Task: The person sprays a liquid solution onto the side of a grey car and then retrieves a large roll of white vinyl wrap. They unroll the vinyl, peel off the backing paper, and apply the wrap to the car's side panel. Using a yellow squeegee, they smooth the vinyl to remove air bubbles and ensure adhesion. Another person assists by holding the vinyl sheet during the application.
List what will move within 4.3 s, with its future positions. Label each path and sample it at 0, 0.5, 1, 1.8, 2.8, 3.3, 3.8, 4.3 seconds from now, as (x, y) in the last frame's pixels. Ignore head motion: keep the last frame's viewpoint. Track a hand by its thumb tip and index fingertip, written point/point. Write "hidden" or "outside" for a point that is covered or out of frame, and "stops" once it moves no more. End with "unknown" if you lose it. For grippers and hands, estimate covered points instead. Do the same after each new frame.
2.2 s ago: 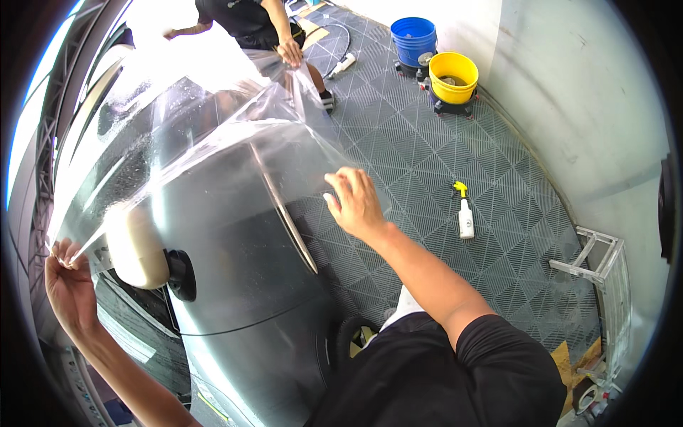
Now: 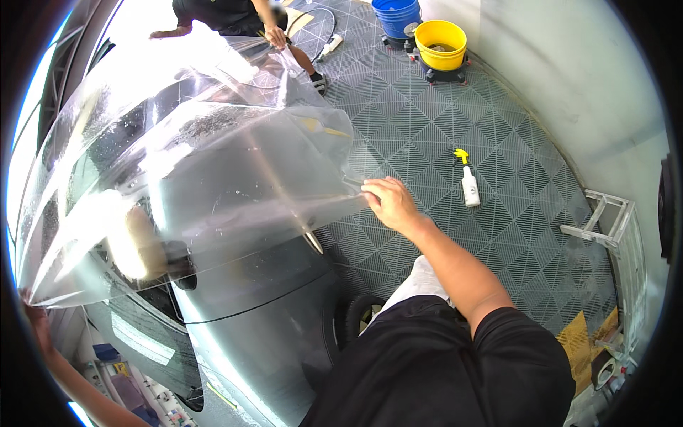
clear wrap film sheet: (203, 165) (219, 183) (220, 195) (199, 179) (203, 205) (219, 219) (231, 210) (227, 210)
right hand: (368, 199)/(365, 191) (387, 255)/(382, 241) (385, 268)/(378, 255) (380, 276)/(372, 268) (384, 287)/(382, 286) (392, 285)/(391, 283) (360, 260)/(352, 251) (329, 232)/(340, 237)

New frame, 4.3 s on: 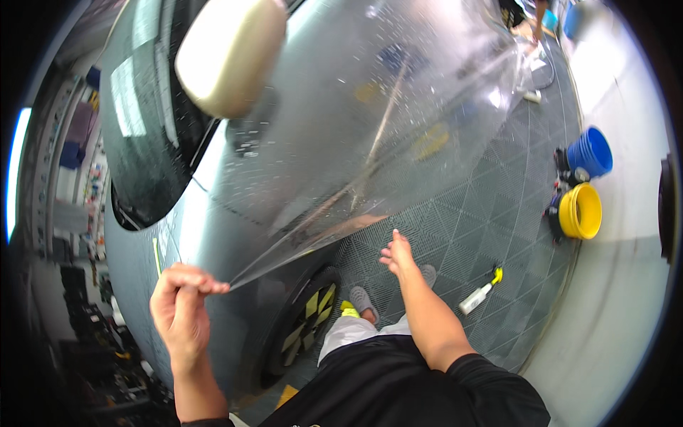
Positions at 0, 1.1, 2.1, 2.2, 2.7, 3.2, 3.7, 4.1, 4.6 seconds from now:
clear wrap film sheet: (368, 128) (369, 73) (312, 122) (307, 126) (318, 114) (323, 84) (324, 98) (320, 99) (307, 108)
left hand: (189, 277)/(198, 283) (107, 212)/(114, 194) (141, 204)/(148, 196) (126, 202)/(133, 190) (125, 205)/(128, 199) (140, 212)/(145, 203) (138, 229)/(140, 217) (130, 230)/(131, 217) (120, 231)/(117, 220)
right hand: (395, 228)/(393, 235) (397, 246)/(396, 247) (349, 254)/(351, 255) (340, 251)/(341, 252) (332, 243)/(332, 245) (339, 247)/(337, 248) (333, 244)/(331, 245) (329, 241)/(327, 244) (325, 240)/(322, 244)

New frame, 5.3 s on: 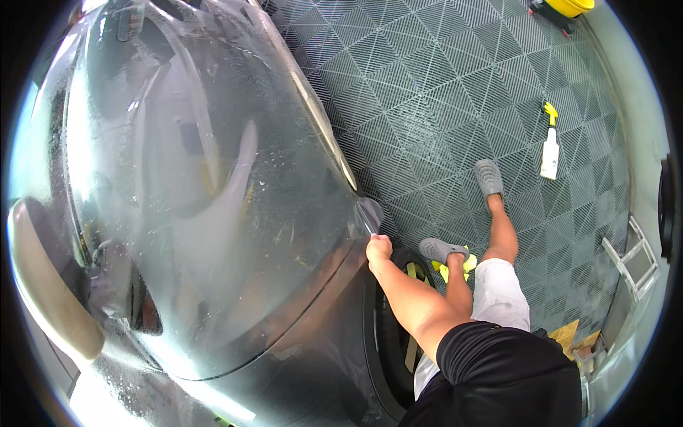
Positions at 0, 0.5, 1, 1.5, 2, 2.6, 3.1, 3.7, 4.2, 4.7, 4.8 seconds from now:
clear wrap film sheet: (192, 181) (213, 200) (179, 261) (161, 177) (193, 128) (202, 154) (219, 142) (218, 148) (211, 165) (186, 153) (182, 140)
left hand: outside outside outside (202, 425)/(201, 421) (184, 420)/(184, 414) (169, 392)/(173, 391) (163, 390)/(167, 389) (164, 394)/(166, 392) (170, 407)/(170, 403) (180, 395)/(179, 394) (185, 391)/(182, 389)
right hand: (373, 235)/(374, 239) (376, 234)/(377, 240) (312, 302)/(297, 281) (291, 332)/(274, 309) (322, 261)/(316, 244) (498, 166)/(499, 162) (345, 158)/(347, 153) (334, 180)/(336, 182) (355, 201)/(358, 203) (396, 188)/(400, 184) (410, 180)/(414, 175)

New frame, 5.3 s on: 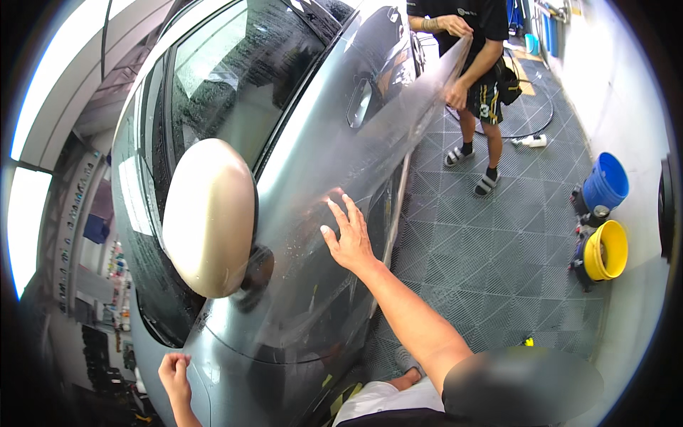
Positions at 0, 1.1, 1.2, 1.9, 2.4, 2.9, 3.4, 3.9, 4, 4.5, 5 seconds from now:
clear wrap film sheet: (326, 208) (325, 227) (322, 220) (365, 219) (388, 220) (358, 212) (342, 208) (337, 195) stops
white spray bottle with yellow trigger: (528, 342) (528, 342) (528, 342) (528, 342) (528, 342) (528, 342) (502, 376) (513, 342) (522, 327) (547, 209) (540, 171)
left hand: (181, 358)/(184, 358) (176, 353)/(177, 350) (177, 348)/(177, 345) (312, 341)/(310, 316) (375, 301)/(384, 279) (369, 287)/(372, 274) (365, 274)/(364, 267) (399, 335)/(396, 330) (408, 350)/(405, 345) (363, 238)/(347, 223) (392, 229)/(378, 229)
right hand: (326, 230)/(333, 202) (403, 331)/(409, 327) (390, 343)/(395, 342) (471, 313)/(474, 310) (499, 372)/(501, 373) (495, 382)/(498, 381) (511, 374)/(513, 380) (523, 345)/(530, 344) (531, 334)/(539, 327) (547, 173)/(543, 137) (518, 140)/(499, 120)

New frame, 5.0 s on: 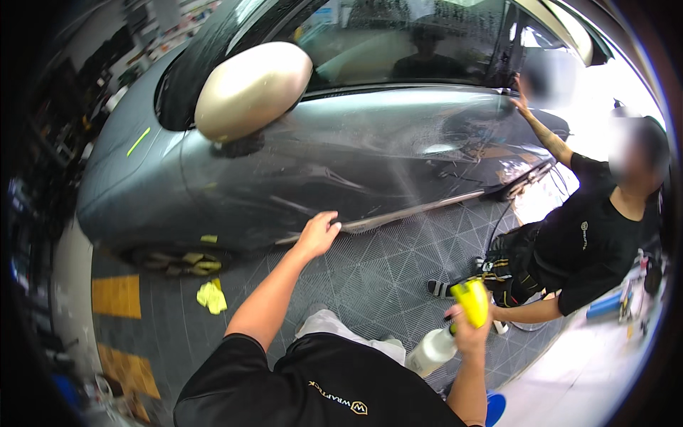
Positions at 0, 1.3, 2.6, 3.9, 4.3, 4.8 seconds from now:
white spray bottle with yellow trigger: (443, 339) (433, 395) (512, 316) (500, 290) (455, 305) (443, 305)
left hand: (337, 228)/(334, 216) (284, 377)/(280, 372) (426, 301)/(420, 298) (396, 380)/(391, 382) (362, 422)/(359, 424) outside
right hand: (452, 312)/(468, 286) (421, 372)/(435, 351) (549, 309)/(555, 287) (508, 286)/(507, 277) (469, 293)/(469, 291) (451, 360)/(452, 358)

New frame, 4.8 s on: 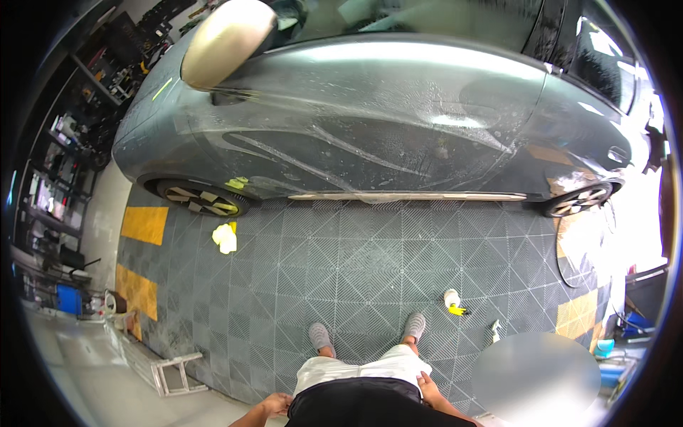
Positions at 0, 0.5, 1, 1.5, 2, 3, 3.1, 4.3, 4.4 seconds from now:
yellow microfiber cloth: (224, 238) (224, 238) (224, 238) (224, 238) (224, 238) (224, 238) (224, 238) (222, 249) (205, 255)
left hand: (292, 402)/(295, 403) (279, 375)/(283, 365) (258, 380)/(260, 377) (262, 415)/(271, 413) (268, 358)/(270, 358) (188, 270)/(189, 270) (191, 268)/(192, 268) (216, 253)/(218, 251) (200, 262)/(201, 260)
right hand: (417, 376)/(422, 374) (388, 425)/(392, 415) outside (408, 410)/(411, 404) (389, 369)/(393, 366) (247, 253)/(246, 247) (246, 247)/(245, 243) (238, 231)/(239, 229) (237, 228)/(238, 228)

